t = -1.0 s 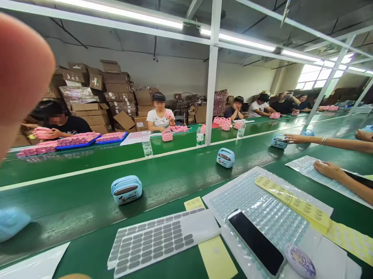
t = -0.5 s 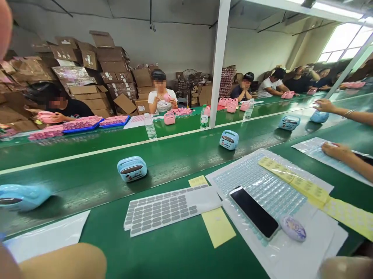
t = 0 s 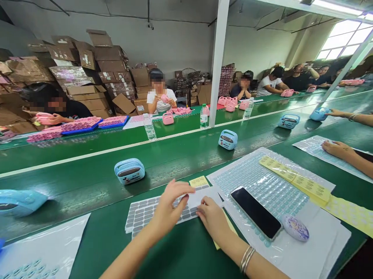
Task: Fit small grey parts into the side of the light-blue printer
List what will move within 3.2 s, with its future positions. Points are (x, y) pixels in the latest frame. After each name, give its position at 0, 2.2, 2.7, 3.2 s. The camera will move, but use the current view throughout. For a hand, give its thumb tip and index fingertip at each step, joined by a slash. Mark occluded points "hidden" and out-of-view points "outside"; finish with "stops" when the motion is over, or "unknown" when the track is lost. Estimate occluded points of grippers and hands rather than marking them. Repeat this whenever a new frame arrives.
light-blue Mickey printer: (227, 140) (221, 138) (182, 159) (167, 195)
small grey oval pad: hidden hidden (239, 170) (238, 142)
left hand: (180, 201)/(189, 199) (222, 139)/(228, 135) (175, 140)/(176, 144) (154, 155)/(161, 156)

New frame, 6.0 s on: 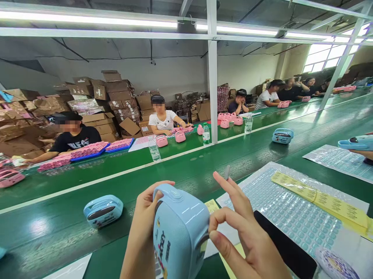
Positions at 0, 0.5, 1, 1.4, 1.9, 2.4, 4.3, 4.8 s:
light-blue Mickey printer: (181, 232) (188, 234) (196, 235) (197, 233) (185, 223) (174, 215) (176, 223) (185, 223)
small grey oval pad: (203, 240) (199, 261) (208, 247) (208, 237) (191, 211) (182, 197) (180, 202) (182, 197)
small grey oval pad: (227, 172) (224, 168) (220, 164) (223, 162) (227, 199) (195, 245) (194, 248) (196, 251)
right hand: (212, 223)/(209, 239) (208, 231)/(222, 205) (211, 256)/(207, 210) (209, 243)/(207, 203) (225, 202)/(231, 191) (199, 225)/(204, 241) (188, 269)/(191, 188) (194, 265)/(193, 181)

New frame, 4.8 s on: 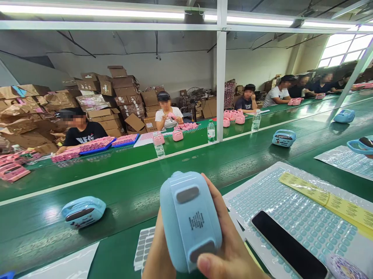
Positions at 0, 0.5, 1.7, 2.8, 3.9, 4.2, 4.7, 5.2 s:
light-blue Mickey printer: (190, 221) (198, 226) (196, 218) (200, 222) (200, 226) (201, 227) (204, 227) (204, 226)
small grey oval pad: (188, 195) (201, 205) (258, 217) (229, 216) (225, 219) (225, 225) (233, 233) (234, 240)
small grey oval pad: (202, 251) (207, 266) (217, 243) (222, 250) (226, 260) hidden hidden hidden
right hand: (200, 266)/(198, 178) (216, 220)/(204, 182) (259, 233)/(260, 234) (236, 207)/(233, 210) (234, 213)/(235, 216) (232, 212)/(233, 214) (235, 235)/(214, 188) (239, 242)/(219, 199)

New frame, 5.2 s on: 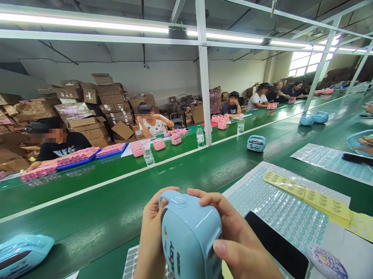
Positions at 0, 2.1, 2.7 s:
light-blue Mickey printer: (191, 236) (213, 229) (211, 229)
small grey oval pad: (215, 246) (223, 196) (227, 201)
left hand: (173, 194)/(175, 193) (202, 202)/(201, 209) (197, 196)/(198, 200)
right hand: (218, 248)/(203, 207) (225, 190)/(211, 182) (221, 197)/(213, 187)

